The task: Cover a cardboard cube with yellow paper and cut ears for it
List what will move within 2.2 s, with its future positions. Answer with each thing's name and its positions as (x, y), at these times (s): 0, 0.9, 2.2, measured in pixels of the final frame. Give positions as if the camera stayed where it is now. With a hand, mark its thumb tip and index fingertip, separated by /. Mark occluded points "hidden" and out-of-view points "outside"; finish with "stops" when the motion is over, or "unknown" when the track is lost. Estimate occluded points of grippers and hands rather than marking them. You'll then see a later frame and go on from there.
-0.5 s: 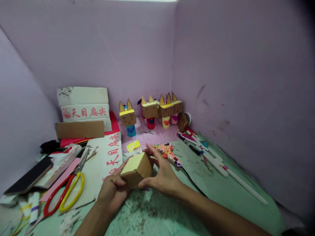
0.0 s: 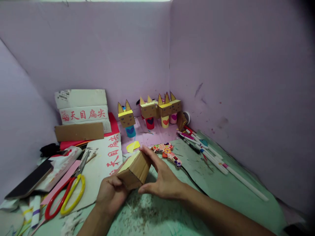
cardboard cube with yellow paper: (134, 170) (139, 165) (144, 174)
left hand: (119, 184)/(129, 158) (128, 181)/(126, 156) (140, 191)/(135, 163)
right hand: (137, 193)/(141, 147) (145, 161)/(140, 154) (145, 194)/(141, 161)

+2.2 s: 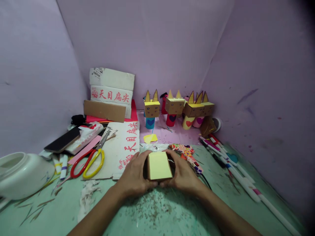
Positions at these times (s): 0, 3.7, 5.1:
cardboard cube with yellow paper: (159, 167) (152, 146) (152, 146)
blue triangle ear template: hidden (209, 137) (161, 153)
left hand: (155, 182)/(153, 153) (140, 154)/(139, 149) (143, 151)/(141, 172)
right hand: (160, 186)/(161, 153) (216, 141)/(215, 150) (160, 151)/(158, 153)

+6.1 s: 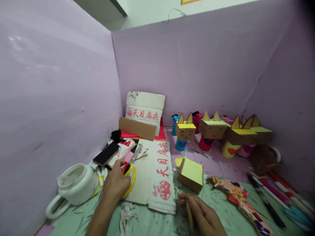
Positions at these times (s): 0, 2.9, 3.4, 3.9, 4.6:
red and yellow scissors: (129, 169) (145, 187) stops
white cardboard sheet with red characters and label: (154, 174) hidden hidden (169, 88) (117, 93)
brown cardboard strip with white back: (138, 128) hidden (129, 115) (130, 95) (137, 123)

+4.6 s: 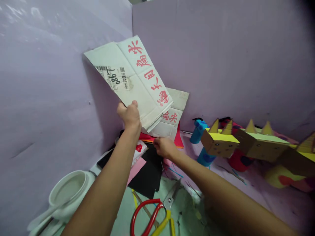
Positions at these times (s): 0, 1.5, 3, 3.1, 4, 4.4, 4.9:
white cardboard sheet with red characters and label: (133, 82) (147, 93) hidden (153, 124) stops
cardboard piece with green tape: hidden hidden (255, 181) (280, 192) (217, 235) outside outside
left hand: (136, 101)/(131, 97) (143, 115)/(141, 110) unknown
right hand: (156, 145)/(155, 146) (154, 140)/(154, 140) outside outside outside outside outside

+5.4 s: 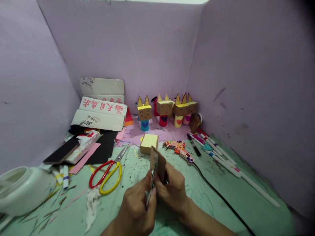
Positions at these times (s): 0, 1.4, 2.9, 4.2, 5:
blue triangle ear template: hidden hidden (150, 172) (136, 163) (139, 163)
cardboard piece with green tape: (156, 172) (139, 164) (137, 154) (118, 149) (121, 147)
left hand: (159, 196)/(158, 203) (134, 171)/(141, 162) (147, 168)/(149, 169) (135, 167)/(130, 163) (139, 169)/(133, 163)
right hand: (157, 171)/(159, 179) (155, 176)/(142, 172) (151, 167)/(154, 171) unknown

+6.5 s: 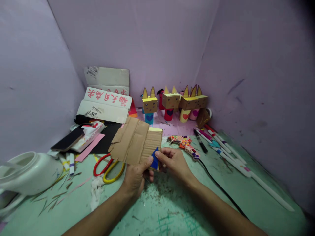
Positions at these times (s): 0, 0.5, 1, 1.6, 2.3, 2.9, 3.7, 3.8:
blue triangle ear template: (155, 160) (156, 160) (156, 159) (155, 159) (156, 160) (156, 161) (166, 152) (172, 146)
red and yellow scissors: (109, 168) (109, 168) (109, 168) (109, 168) (109, 168) (109, 168) (109, 168) (115, 161)
cardboard piece with green tape: (136, 144) (136, 142) (137, 144) (137, 142) (139, 144) (142, 139) (163, 130) (173, 124)
left hand: (155, 157)/(153, 162) (157, 160)/(153, 168) (157, 160)/(154, 166) (156, 162)/(152, 167) (156, 163)/(153, 165) (156, 162)/(152, 162) (134, 154)/(133, 147) (110, 164)/(112, 155)
right hand: (154, 152)/(156, 160) (154, 151)/(158, 161) (152, 155)/(159, 159) (153, 155)/(157, 160) (153, 160)/(156, 159) (154, 160)/(157, 160) (167, 148)/(167, 146) (173, 143)/(174, 142)

